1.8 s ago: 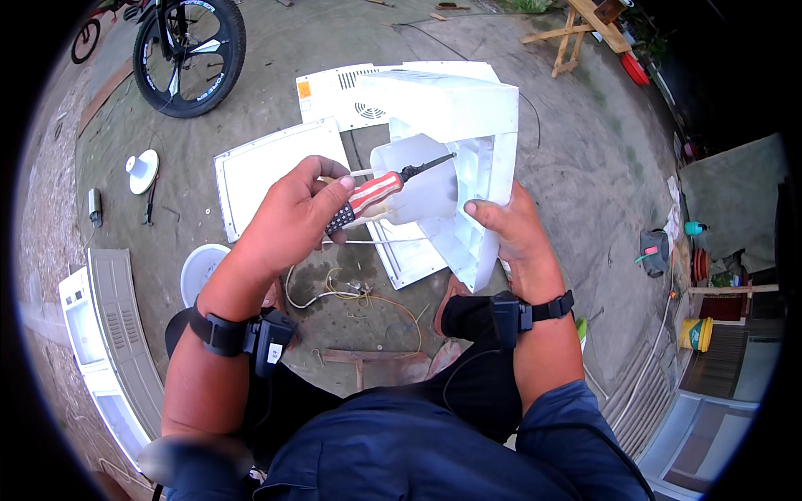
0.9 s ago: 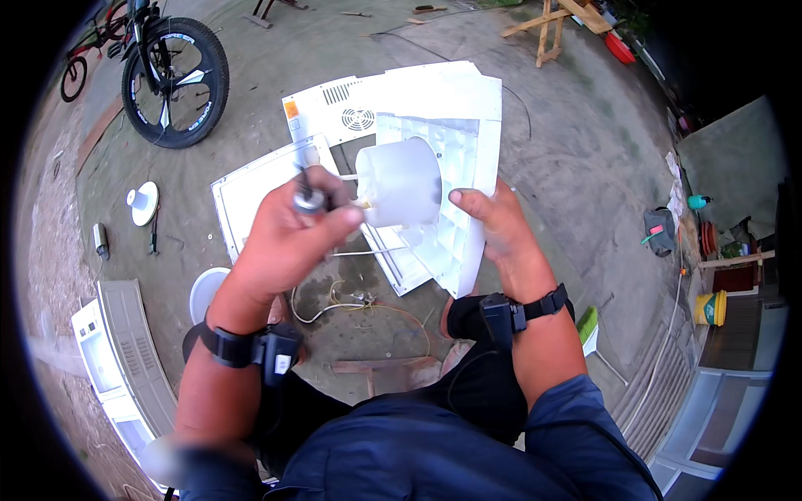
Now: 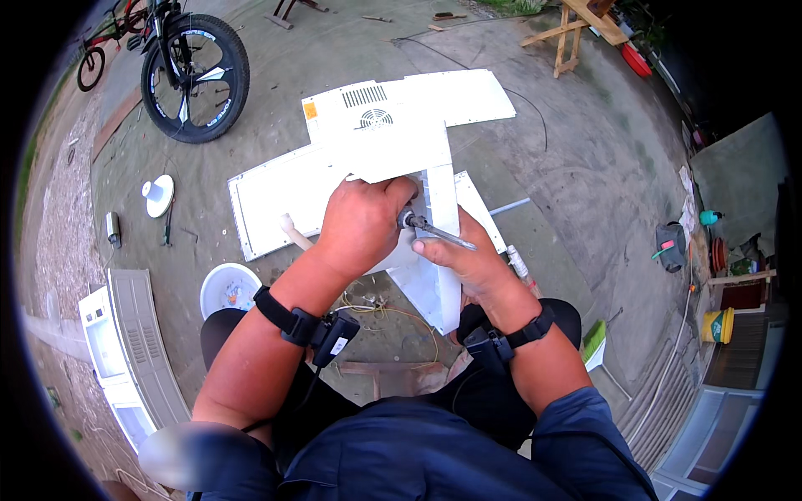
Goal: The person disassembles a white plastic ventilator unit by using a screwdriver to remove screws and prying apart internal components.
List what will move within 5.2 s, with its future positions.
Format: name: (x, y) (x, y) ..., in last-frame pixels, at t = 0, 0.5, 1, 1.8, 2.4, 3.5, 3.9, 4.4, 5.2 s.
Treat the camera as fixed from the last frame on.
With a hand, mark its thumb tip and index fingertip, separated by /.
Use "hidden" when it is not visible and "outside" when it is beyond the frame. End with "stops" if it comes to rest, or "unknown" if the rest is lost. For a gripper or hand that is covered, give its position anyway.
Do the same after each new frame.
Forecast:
flag-patterned screwdriver: (409, 219) (402, 221) (400, 221) (400, 221) (400, 222) (400, 223) (398, 223) (384, 226) (185, 212)
white and grey plastic cover with round opening: (430, 190) (427, 194) (425, 195) (427, 194) (426, 194) (426, 195) (426, 196) (432, 201) (469, 159)
translucent plastic tank with hoses: (393, 252) (390, 256) (388, 259) (388, 259) (388, 259) (388, 261) (386, 261) (397, 247) (412, 189)
left hand: (390, 210)/(403, 196) (389, 212)/(399, 189) (387, 210)/(396, 176) (384, 214)/(396, 176) (385, 215)/(395, 177) (384, 218)/(395, 180) (385, 221)/(394, 182) (376, 226)/(386, 209) (207, 212)/(210, 215)
right hand: (419, 245)/(416, 201) (414, 251)/(411, 203) (413, 249)/(408, 208) (412, 250)/(407, 210) (411, 250)/(408, 211) (410, 250)/(407, 211) (410, 250)/(407, 213) (427, 233)/(426, 210) (482, 200)/(471, 178)

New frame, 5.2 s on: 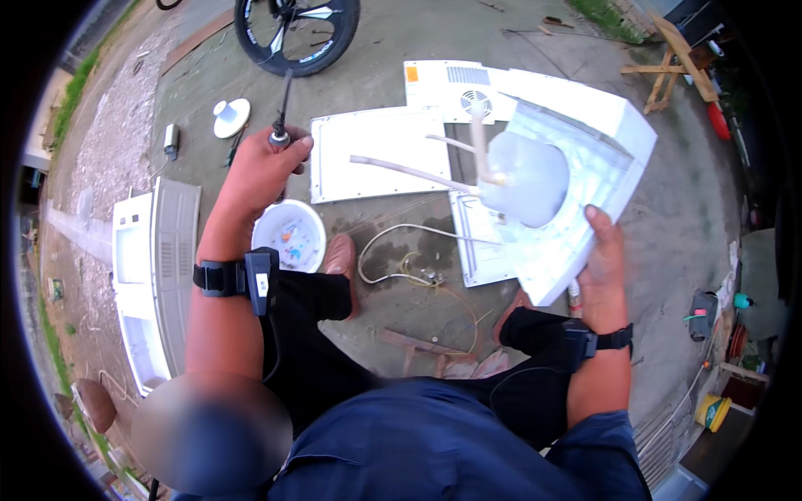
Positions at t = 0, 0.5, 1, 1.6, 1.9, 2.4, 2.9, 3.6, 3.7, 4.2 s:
flag-patterned screwdriver: (279, 133) (413, 186) (397, 119) (410, 144) (422, 202) (407, 181) (487, 220) (560, 202) stops
white and grey plastic cover with round opening: (583, 169) (592, 133) (520, 153) (606, 180) (634, 184) (666, 186) (664, 186) (638, 178) stops
translucent plastic tank with hoses: (523, 179) (528, 136) (528, 143) (527, 153) (573, 150) (609, 153) (603, 166) (554, 168) stops
left hand: (307, 139)/(307, 144) (432, 154)/(445, 169) (433, 128)/(464, 122) (445, 157)/(459, 143) (452, 217)/(446, 208) (427, 211)/(421, 188) (441, 260)/(474, 206) (502, 247)/(538, 215) stops
right hand: (588, 210)/(576, 186) (556, 227)/(595, 174) (523, 257)/(583, 173) (642, 242)/(599, 187) (675, 244)/(642, 189) (695, 259)/(681, 205) (680, 269)/(668, 217) (633, 265)/(629, 246) (630, 266)/(627, 248) (651, 264)/(632, 243)

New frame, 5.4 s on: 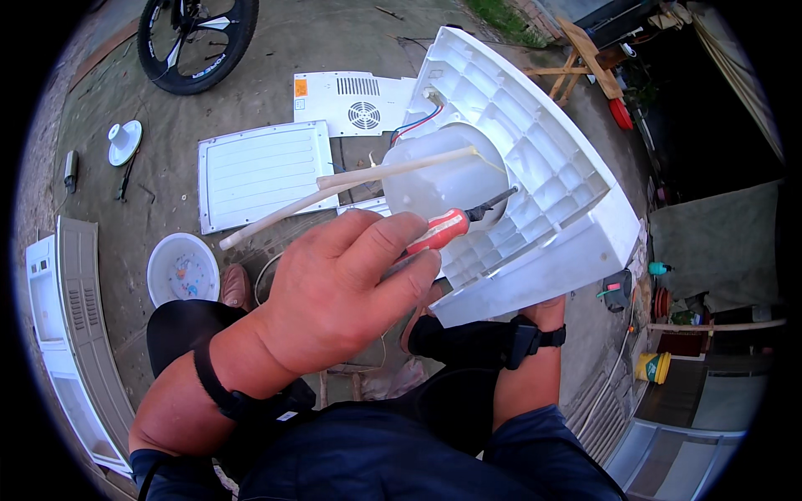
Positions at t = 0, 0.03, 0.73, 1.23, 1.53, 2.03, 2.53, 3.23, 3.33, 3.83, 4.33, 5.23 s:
flag-patterned screwdriver: (445, 227) (444, 226) (427, 233) (424, 224) (423, 226) (429, 230) (428, 234) (434, 245) (436, 245) (437, 252) (438, 258) (433, 262)
left hand: (392, 274)/(427, 254) (392, 275)/(427, 254) (403, 270)/(385, 220) (401, 250)/(380, 218) (394, 239)/(380, 212) (394, 239)/(389, 221) (404, 252)/(390, 224) (419, 272)/(404, 235) (418, 268)/(407, 238) (427, 281)/(411, 252) (416, 263)/(415, 252) (425, 263)/(415, 256)

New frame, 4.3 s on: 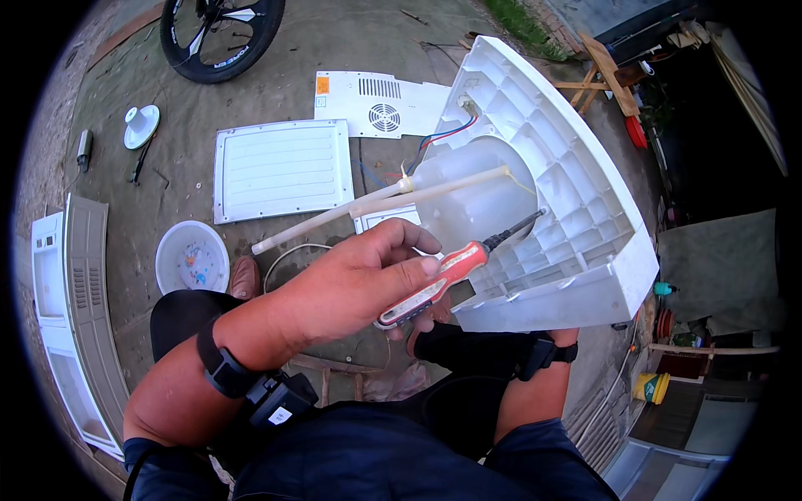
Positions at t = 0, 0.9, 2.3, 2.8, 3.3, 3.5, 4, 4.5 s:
flag-patterned screwdriver: (459, 264) (454, 268) (445, 279) (412, 280) (140, 241) (153, 275) (188, 297) (194, 295)
white and grey plastic cover with round opening: hidden hidden hidden (564, 194) (577, 201) (576, 192) (575, 207) (565, 197)
translucent plastic tank with hoses: hidden hidden hidden (490, 184) (506, 177) (502, 178) (534, 195) (524, 200)
left hand: (439, 268)/(436, 257) (447, 268)/(435, 261) (453, 273)/(447, 291) (400, 298)/(400, 289) (138, 251)/(132, 246) (157, 276)/(146, 278) (189, 299)/(185, 303) (199, 301)/(195, 283)

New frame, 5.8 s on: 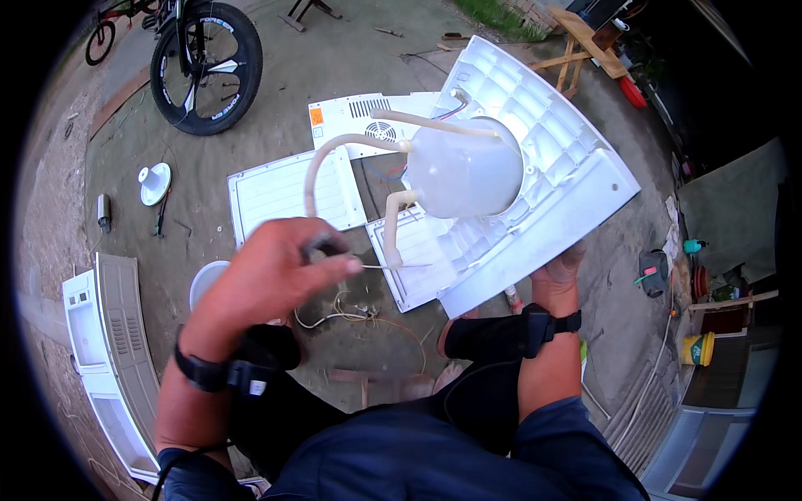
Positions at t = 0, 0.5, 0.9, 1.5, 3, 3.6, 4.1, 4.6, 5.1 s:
flag-patterned screwdriver: (322, 250) (377, 302) (366, 277) (341, 235) (310, 256) (308, 257) (289, 255) (270, 247) (263, 249)
white and grey plastic cover with round opening: (533, 178) (444, 158) (426, 154) (433, 180) (409, 189) (397, 181) (361, 180) (331, 166) (334, 163)
translucent plastic tank with hoses: (465, 168) (499, 163) (480, 166) (468, 197) (465, 219) (477, 229) (559, 222) (594, 195) (601, 189)
left hand: (345, 268)/(337, 249) (428, 247)/(392, 209) (391, 212)/(359, 198) (390, 228)/(349, 193) (334, 211)/(321, 190) (337, 207)/(319, 196) (317, 197)/(291, 197) (281, 176)/(268, 190) (248, 175)/(256, 194)
right hand: (575, 244)/(542, 190) (422, 247)/(495, 176) (398, 235)/(459, 175) (446, 201)/(453, 207) (505, 194)/(509, 186) (537, 202)/(538, 190) (597, 208)/(593, 192) stops

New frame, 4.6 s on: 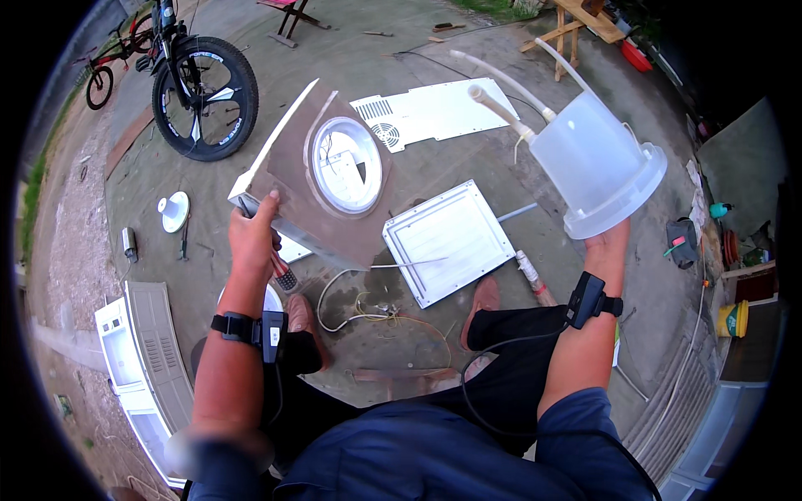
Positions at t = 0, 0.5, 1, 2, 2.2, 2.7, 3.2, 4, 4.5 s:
flag-patterned screwdriver: (274, 258) (269, 261) (261, 260) (265, 262) (265, 261) (265, 262) (252, 260) (243, 225) (302, 216)
white and grey plastic cover with round opening: (321, 175) (325, 171) (338, 170) (339, 173) (340, 175) (335, 174) (305, 179) (303, 187) (312, 221)
translucent plastic tank with hoses: (597, 164) (603, 157) (616, 153) (596, 128) (591, 128) (582, 129) (575, 132) (540, 153) (522, 148)
left hand: (274, 191)/(267, 206) (245, 195)/(257, 211) (229, 201)/(257, 206) (235, 200)/(259, 204) (239, 197)/(259, 208) (238, 196)/(256, 206) (241, 191)/(244, 203) (294, 226)/(289, 192) (303, 225)/(298, 215)
right hand: (609, 180)/(603, 169) (605, 177)/(600, 166) (604, 176)/(600, 166) (599, 177)/(592, 173) (598, 177)/(591, 172) (597, 175)/(590, 171) (597, 175)/(590, 171) (579, 179)/(575, 173) (563, 174)/(559, 167)

